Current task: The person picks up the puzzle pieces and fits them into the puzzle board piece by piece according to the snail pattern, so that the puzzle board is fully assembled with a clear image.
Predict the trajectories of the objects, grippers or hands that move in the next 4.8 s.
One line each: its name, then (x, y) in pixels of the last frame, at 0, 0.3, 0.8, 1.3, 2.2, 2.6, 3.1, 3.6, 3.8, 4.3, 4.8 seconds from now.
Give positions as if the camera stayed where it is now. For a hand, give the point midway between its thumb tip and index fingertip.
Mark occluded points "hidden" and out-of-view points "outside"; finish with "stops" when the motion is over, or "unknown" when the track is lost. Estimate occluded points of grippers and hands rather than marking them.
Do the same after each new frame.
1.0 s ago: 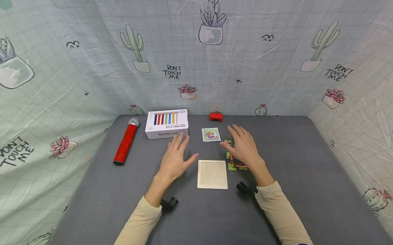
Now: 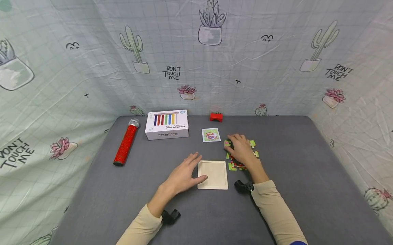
green corner puzzle piece with pink patch: (228, 144) (228, 144) (227, 143) (227, 143) (222, 146) (218, 149) (211, 157) (206, 164) stops
left hand: (203, 167) (203, 172) (202, 176) (203, 175) (202, 175) (202, 175) stops
right hand: (225, 142) (227, 143) (227, 144) (227, 143) (221, 144) (218, 148) (210, 155) (206, 162) stops

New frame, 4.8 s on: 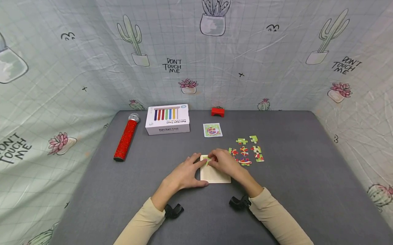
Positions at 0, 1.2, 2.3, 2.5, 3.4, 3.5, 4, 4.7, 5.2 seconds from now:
right hand: (207, 161) (219, 149) (236, 141) (237, 141) (241, 142) (242, 142) (242, 142) (241, 138) (236, 139)

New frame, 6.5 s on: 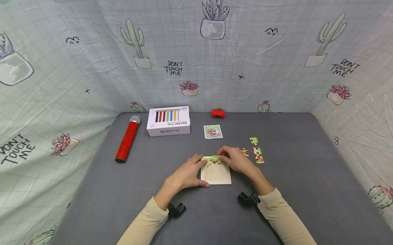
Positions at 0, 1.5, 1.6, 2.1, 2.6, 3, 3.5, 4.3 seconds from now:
right hand: (217, 158) (214, 163) (214, 162) (214, 163) (217, 159) (223, 152) (232, 145) (244, 140)

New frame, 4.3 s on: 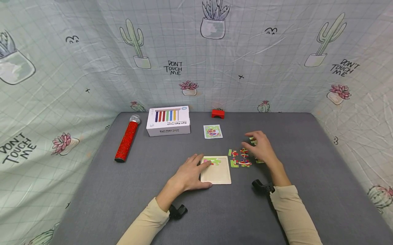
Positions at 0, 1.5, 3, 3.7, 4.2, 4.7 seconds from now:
green corner puzzle piece: (253, 140) (253, 140) (254, 140) (253, 138) (246, 140) (237, 145)
right hand: (244, 140) (253, 139) (256, 137) (255, 136) (248, 139) (239, 144)

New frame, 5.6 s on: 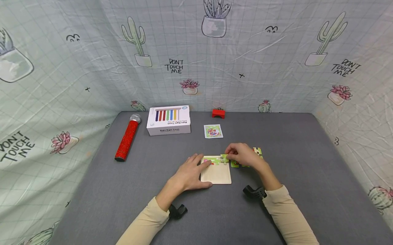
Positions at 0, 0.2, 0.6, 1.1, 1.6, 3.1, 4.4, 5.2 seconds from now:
right hand: (225, 157) (224, 158) (223, 160) (222, 162) (221, 162) (228, 153) (234, 153) (231, 150)

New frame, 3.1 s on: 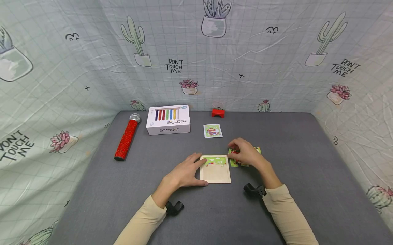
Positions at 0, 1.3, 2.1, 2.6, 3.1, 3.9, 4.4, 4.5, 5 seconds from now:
green and red puzzle piece: (232, 151) (234, 152) (230, 150) (223, 154) (215, 160) (208, 167) stops
right hand: (227, 152) (233, 152) (231, 150) (225, 153) (217, 159) (209, 166) (208, 169) stops

